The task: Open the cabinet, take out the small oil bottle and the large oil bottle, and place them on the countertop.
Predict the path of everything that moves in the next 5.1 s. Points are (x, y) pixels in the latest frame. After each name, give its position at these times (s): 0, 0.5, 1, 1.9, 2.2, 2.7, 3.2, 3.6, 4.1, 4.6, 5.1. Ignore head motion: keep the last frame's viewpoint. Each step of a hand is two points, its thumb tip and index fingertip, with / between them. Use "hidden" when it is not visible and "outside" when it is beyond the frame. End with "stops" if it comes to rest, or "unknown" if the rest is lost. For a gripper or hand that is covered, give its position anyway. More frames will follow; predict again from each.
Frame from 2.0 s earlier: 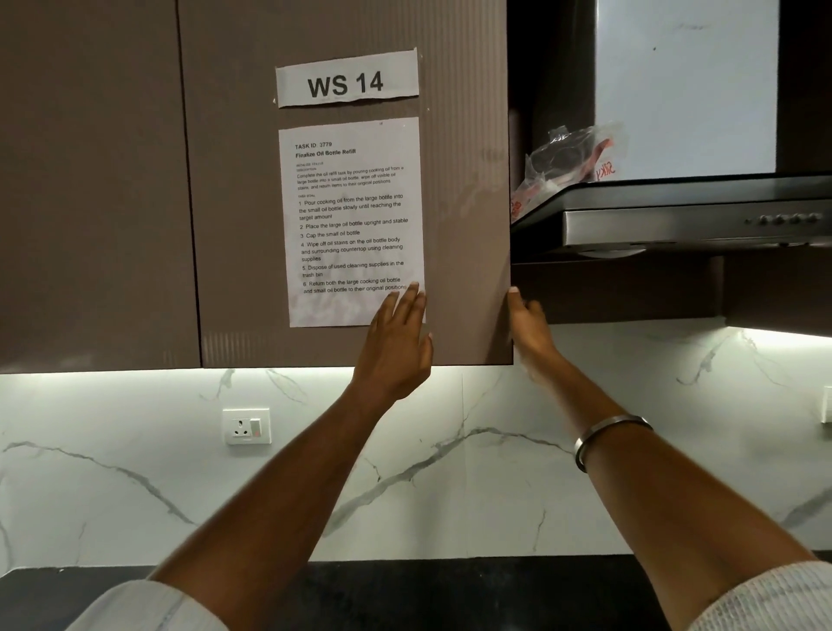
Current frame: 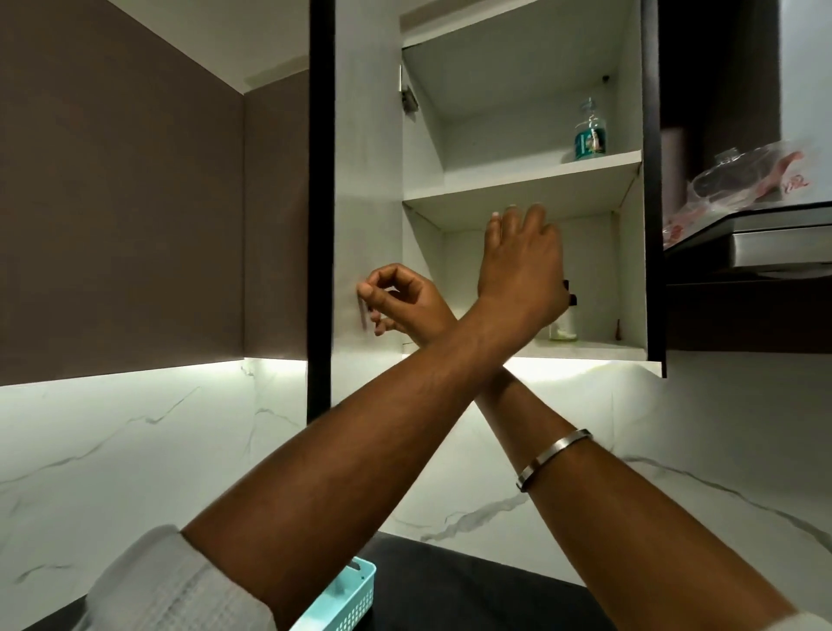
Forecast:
small glass oil bottle: (564, 321) (564, 321) (564, 321) (564, 321) (563, 325) (563, 319) (560, 303) (562, 308) (566, 367) (566, 466) (578, 561)
black nozzle cap: (569, 294) (569, 294) (569, 294) (569, 294) (562, 295) (564, 289) (561, 272) (564, 272) (569, 325) (569, 426) (582, 520)
left hand: (553, 275)/(551, 225) (490, 294)/(485, 257) (493, 287)/(487, 272) (538, 309)/(537, 317) (541, 307)/(540, 320) (545, 309)/(543, 322) (544, 304)/(554, 307) (548, 309)/(554, 313) (554, 368)/(564, 370) (561, 467)/(570, 468) (568, 563)/(583, 565)

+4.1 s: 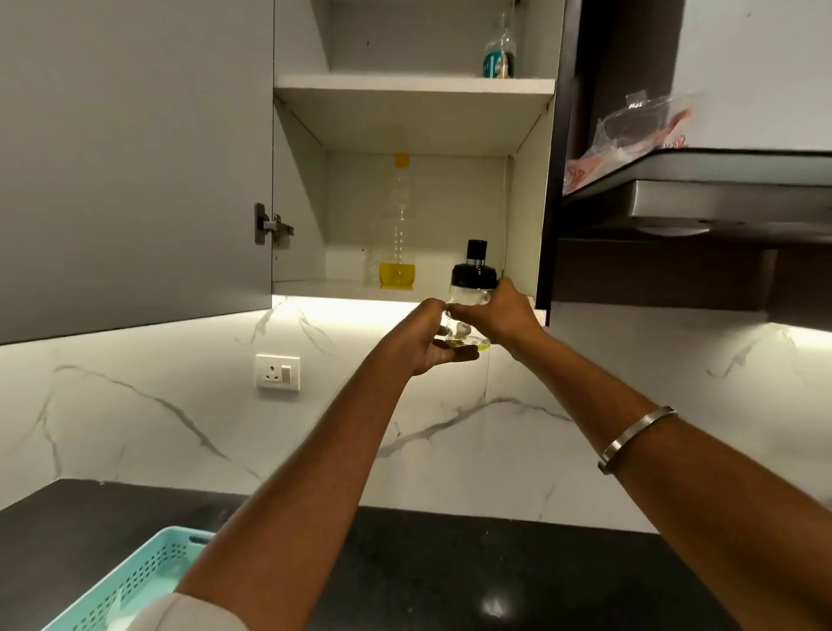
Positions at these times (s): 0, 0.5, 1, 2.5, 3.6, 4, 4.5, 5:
small glass oil bottle: (468, 316) (458, 424) (458, 512) (455, 630) outside stops
black nozzle cap: (474, 268) (463, 381) (464, 471) (458, 605) (461, 612) stops
left hand: (453, 317)/(464, 320) (451, 422)/(460, 423) (448, 513)/(461, 512) outside (432, 508)/(431, 500) (419, 377)/(418, 369) (402, 257)/(402, 255) (387, 231)/(381, 229)
right hand: (446, 306)/(483, 285) (435, 409)/(475, 390) (440, 499)/(473, 484) outside/(462, 614) (455, 496)/(471, 475) (440, 369)/(451, 349) (418, 251)/(422, 236) (399, 228)/(409, 225)

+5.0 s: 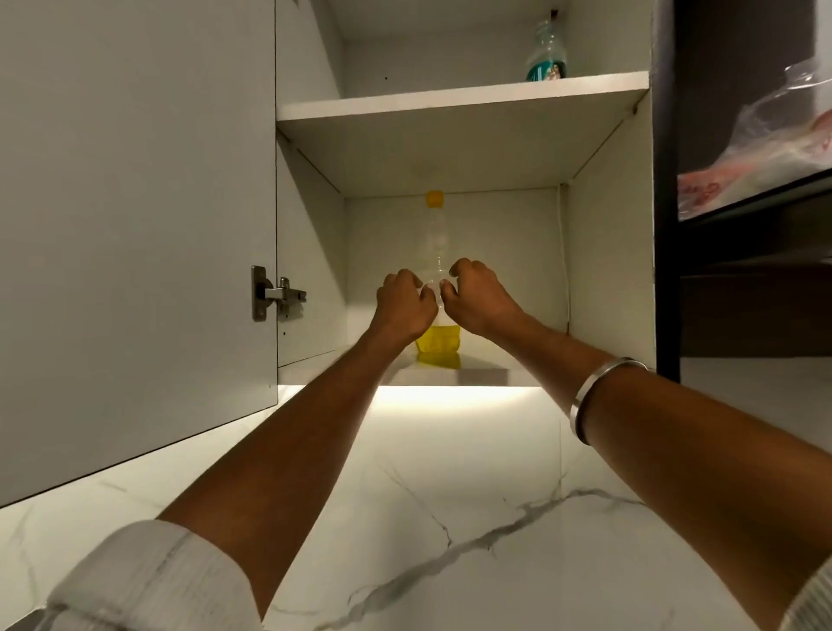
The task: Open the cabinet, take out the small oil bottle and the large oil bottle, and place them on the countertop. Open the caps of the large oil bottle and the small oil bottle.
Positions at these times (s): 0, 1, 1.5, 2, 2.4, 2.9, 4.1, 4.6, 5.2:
large plastic oil bottle: (437, 280) (437, 278) (449, 262) (479, 242) (488, 292) (453, 446) outside outside outside
yellow bottle cap: (434, 198) (433, 198) (448, 168) (481, 99) (493, 118) (455, 285) outside outside outside
left hand: (426, 284)/(417, 281) (424, 293)/(424, 317) (436, 282)/(432, 314) (458, 270)/(456, 312) (464, 334)/(462, 377) (433, 518)/(438, 527) outside outside outside
right hand: (443, 280)/(454, 273) (418, 281)/(454, 263) (426, 269)/(467, 246) (446, 253)/(497, 219) (453, 309)/(510, 267) (418, 488)/(474, 419) outside outside outside

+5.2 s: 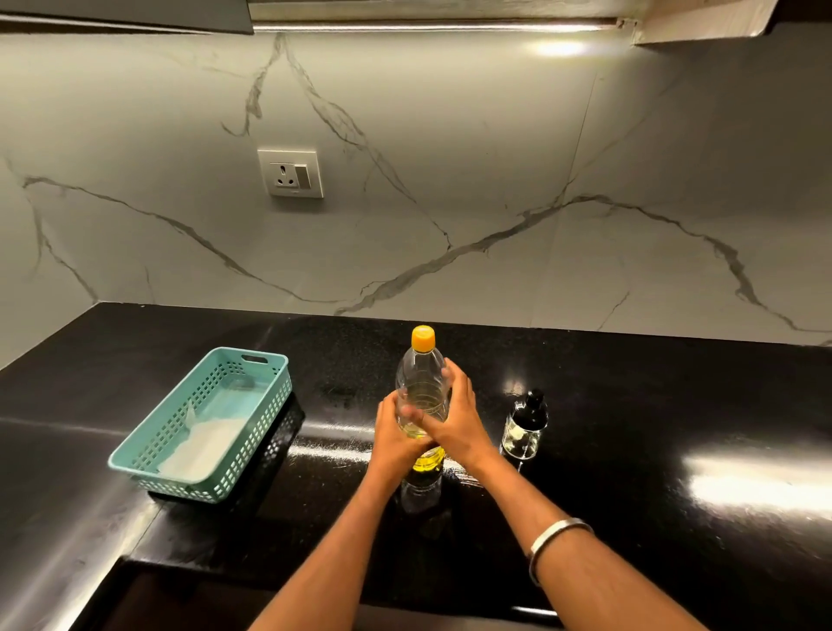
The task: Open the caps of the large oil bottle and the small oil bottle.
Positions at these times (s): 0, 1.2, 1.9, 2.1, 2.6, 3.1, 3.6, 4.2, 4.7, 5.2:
yellow bottle cap: (422, 336) (425, 332) (423, 334) (425, 334) (425, 331) (421, 326) (454, 335) (445, 393) (446, 406) (449, 409)
left hand: (443, 435)/(418, 397) (449, 407)/(419, 384) (448, 408)/(419, 382) (448, 407)/(420, 382) (448, 409)/(418, 381) (450, 403)/(420, 375) (443, 400)/(415, 370) (440, 401)/(413, 367) (445, 408)/(396, 374) (486, 455)/(478, 446)
right hand: (399, 409)/(442, 359) (413, 335)/(412, 313) (419, 337)/(413, 327) (411, 337)/(410, 328) (419, 339)/(417, 322) (409, 337)/(408, 316) (438, 337)/(441, 324) (443, 409)/(440, 403) (445, 405)/(446, 396) (469, 387)/(462, 380)

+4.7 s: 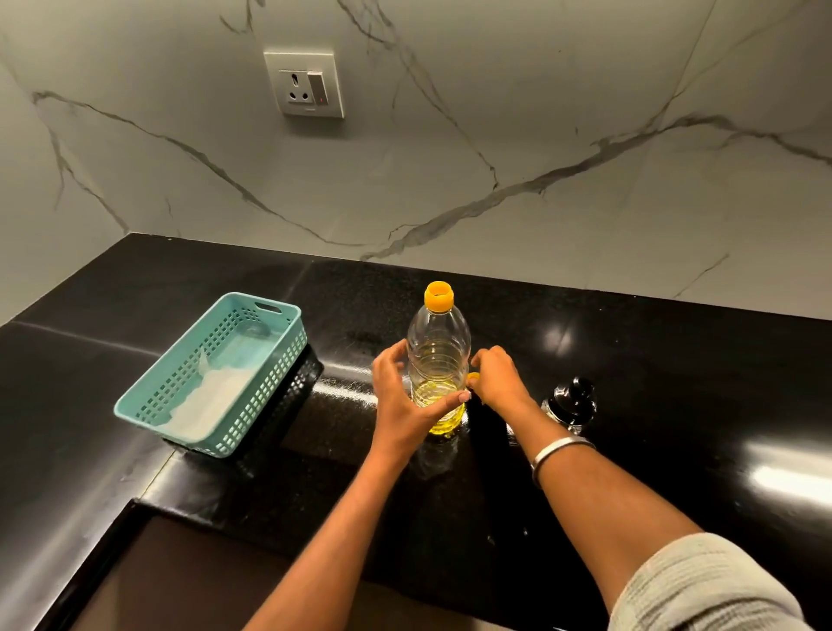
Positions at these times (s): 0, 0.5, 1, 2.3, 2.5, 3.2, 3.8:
black nozzle cap: (575, 399) (575, 399) (572, 397) (573, 401) (571, 399) (583, 377) (582, 380)
left hand: (468, 394)/(414, 345) (511, 454)/(502, 445) (597, 448)/(563, 407) (593, 442)/(570, 402) (595, 441)/(574, 401) (594, 442)/(568, 396) (595, 441)/(576, 396)
right hand: (472, 377)/(474, 367) (501, 364)/(494, 354) (553, 405)/(561, 379) (583, 429)/(553, 394) (562, 425)/(553, 377) (598, 400)/(557, 372) (582, 399)/(568, 373)

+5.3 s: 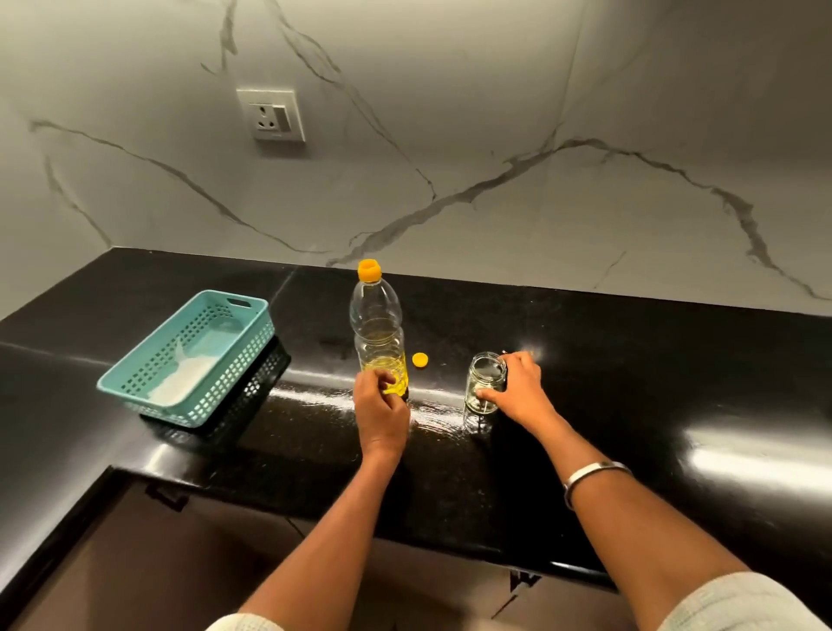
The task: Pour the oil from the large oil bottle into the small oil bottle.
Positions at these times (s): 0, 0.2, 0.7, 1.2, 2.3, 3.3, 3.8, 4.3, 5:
small glass oil bottle: (485, 383) (471, 383) (459, 381) (461, 381) (473, 380) stops
left hand: (387, 399)/(394, 382) (389, 366)/(356, 356) (405, 337)/(369, 315) (406, 334)/(382, 310) (398, 368)/(398, 320) (394, 362)/(410, 326) (391, 354)/(413, 320) stops
right hand: (476, 392)/(497, 360) (463, 392)/(481, 363) (443, 392)/(466, 362) (443, 389)/(465, 362) (454, 389)/(476, 363) stops

